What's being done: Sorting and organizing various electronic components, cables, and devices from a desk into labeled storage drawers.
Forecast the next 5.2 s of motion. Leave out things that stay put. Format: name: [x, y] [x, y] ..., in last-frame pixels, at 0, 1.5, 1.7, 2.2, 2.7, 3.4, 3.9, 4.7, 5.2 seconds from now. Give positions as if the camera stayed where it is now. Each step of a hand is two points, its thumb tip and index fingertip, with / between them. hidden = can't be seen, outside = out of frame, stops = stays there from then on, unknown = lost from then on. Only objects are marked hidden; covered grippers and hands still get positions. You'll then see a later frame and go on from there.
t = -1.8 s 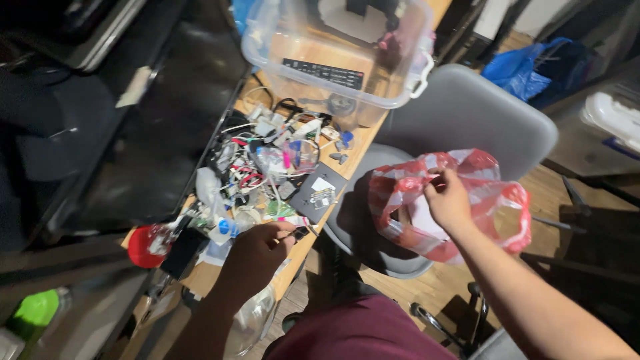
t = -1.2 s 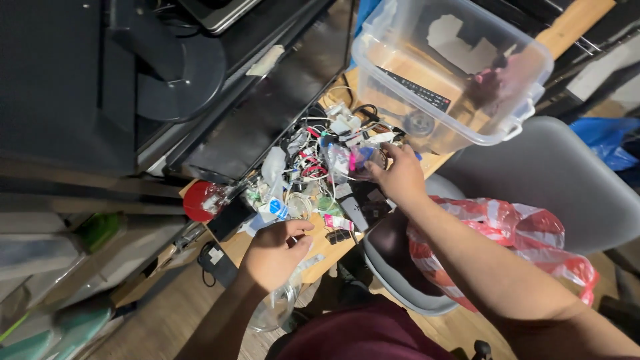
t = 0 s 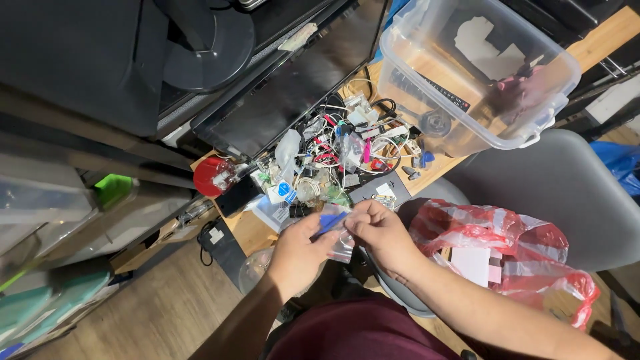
small clear zip bag with blue part: [335, 228] [271, 265] [279, 261] [280, 267] [272, 269] [250, 261] [214, 291] [251, 268] [268, 269]
small blue plastic piece: [427, 158] [427, 158] [427, 158] [427, 157] [431, 149] [289, 271] [270, 274] [270, 274] hidden
left hand: [339, 232]/[338, 215] [258, 282]/[259, 284] [272, 273]/[267, 280] [276, 285]/[271, 269] [252, 270]/[248, 263] [246, 298]/[252, 259] [220, 312]/[223, 299] [250, 283]/[253, 272] [262, 289]/[258, 268]
right hand: [348, 223]/[349, 214] [366, 211]/[360, 209] [380, 205]/[375, 204] [432, 164]/[435, 154] [438, 160]/[434, 151] [281, 277]/[281, 261] [314, 286]/[317, 271] [347, 244]/[342, 233] [358, 236]/[353, 227]

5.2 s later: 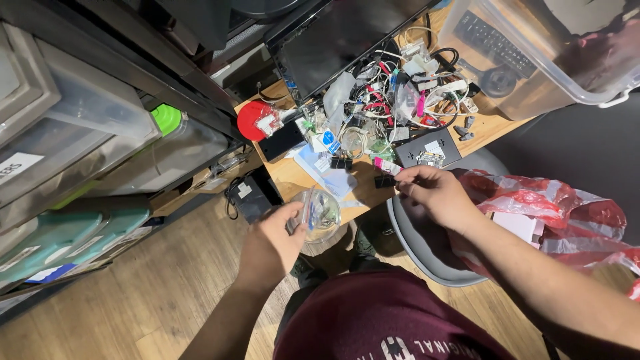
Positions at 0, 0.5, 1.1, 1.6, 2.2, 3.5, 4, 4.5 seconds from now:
small green packet: [379, 146] [379, 146] [378, 145] [419, 152] [348, 201] [325, 215] stops
left hand: [304, 228]/[300, 209] [307, 227]/[308, 233] [299, 241]/[295, 227] [292, 230]/[292, 220] [344, 206]/[337, 194] [296, 205]/[296, 196] [292, 171]/[292, 164] [337, 136]/[339, 125]
right hand: [402, 189]/[398, 180] [411, 184]/[410, 178] [391, 158]/[392, 161] [418, 156]/[422, 163] [368, 213]/[362, 196] [415, 178]/[410, 177] [422, 174]/[416, 171] [441, 192]/[435, 186]

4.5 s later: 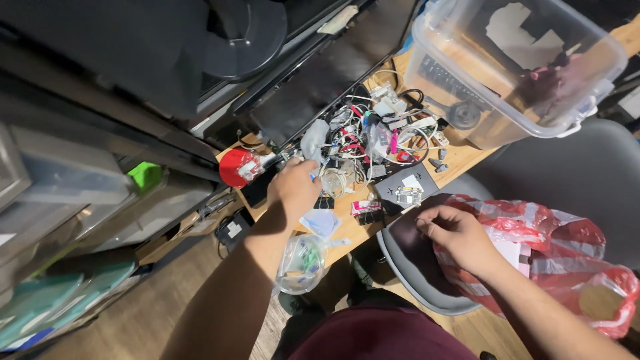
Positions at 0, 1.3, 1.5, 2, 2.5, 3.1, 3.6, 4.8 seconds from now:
coiled white USB cable: [334, 181] [334, 185] [338, 193] [342, 209] [301, 252] [243, 277] [224, 311] [168, 322]
left hand: [315, 180]/[317, 168] [317, 194]/[315, 195] [322, 211]/[311, 197] [321, 227]/[322, 221] [277, 286]/[282, 276] [201, 314]/[214, 303] [172, 340]/[182, 332] outside/[124, 357]
right hand: [421, 227]/[415, 221] [346, 200]/[336, 189] [349, 205]/[338, 200] [357, 223]/[344, 218] [306, 268]/[304, 278] [271, 295]/[262, 286] [211, 323]/[216, 335] outside/[163, 341]

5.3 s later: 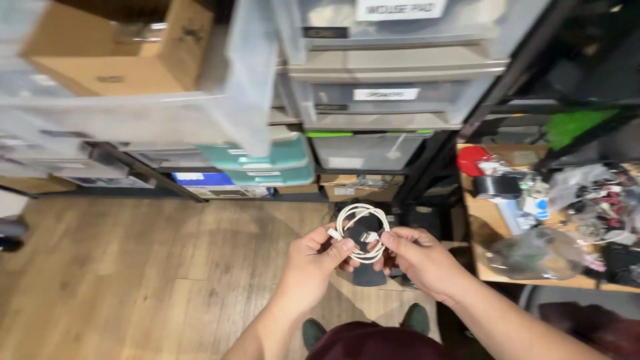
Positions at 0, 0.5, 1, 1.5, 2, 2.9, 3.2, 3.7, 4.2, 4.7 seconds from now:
coiled white USB cable: [362, 232] [211, 249] [57, 242] outside outside outside outside outside outside outside
left hand: [352, 242]/[356, 234] [224, 255]/[231, 240] [98, 244]/[100, 231] outside outside outside outside outside outside outside
right hand: [383, 237]/[370, 247] [263, 244]/[257, 243] [185, 226]/[182, 214] [58, 171]/[81, 157] [31, 53]/[75, 51] [18, 93]/[47, 94] [6, 90]/[53, 93] [21, 72]/[96, 92] [16, 43]/[79, 63] [139, 198]/[146, 198]

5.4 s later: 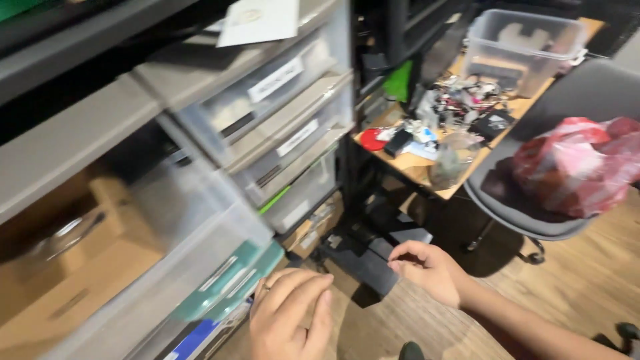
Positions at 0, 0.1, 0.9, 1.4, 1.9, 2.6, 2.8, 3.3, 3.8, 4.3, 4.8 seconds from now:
small black circuit board: hidden hidden [491, 127] [491, 127] [491, 127] [491, 127] [490, 124] [485, 135] [476, 95] [406, 91] [232, 150]
small wireless card with white label: hidden hidden hidden hidden hidden hidden hidden hidden [434, 91] [373, 84] [66, 216]
left hand: [324, 286]/[330, 279] [349, 255]/[354, 245] [393, 178]/[397, 171] [429, 124]/[424, 123] [442, 114]/[436, 115] [428, 119]/[425, 123] [430, 120]/[426, 122] [435, 110]/[433, 116] [432, 95]/[431, 88] [375, 87]/[375, 83] [67, 235]/[70, 218]
right hand: [393, 264]/[391, 266] [411, 252]/[409, 254] [476, 163]/[474, 163] [484, 115]/[479, 117] [520, 115]/[510, 114] [505, 125]/[501, 123] [501, 132]/[495, 123] [499, 144]/[493, 136] [486, 103]/[471, 88] [414, 98]/[397, 79] [254, 162]/[212, 134]

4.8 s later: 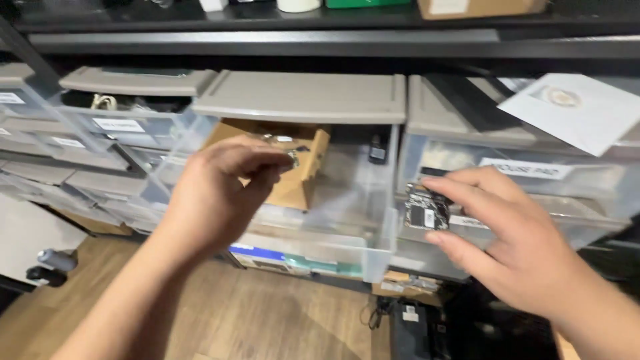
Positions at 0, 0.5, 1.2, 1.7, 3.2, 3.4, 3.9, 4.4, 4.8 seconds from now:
small black circuit board: [427, 209] [279, 157] [281, 168] hidden hidden hidden hidden hidden hidden
small wireless card with white label: [291, 158] [247, 168] [257, 163] hidden hidden hidden hidden hidden hidden
left hand: [281, 169]/[292, 161] [241, 165]/[252, 166] [249, 163]/[261, 160] [254, 181]/[255, 182] [535, 337]/[549, 334] outside outside [584, 347]/[589, 314] outside
right hand: [435, 238]/[427, 184] [282, 169]/[278, 140] [280, 176]/[283, 157] [307, 185]/[314, 182] outside outside outside outside outside

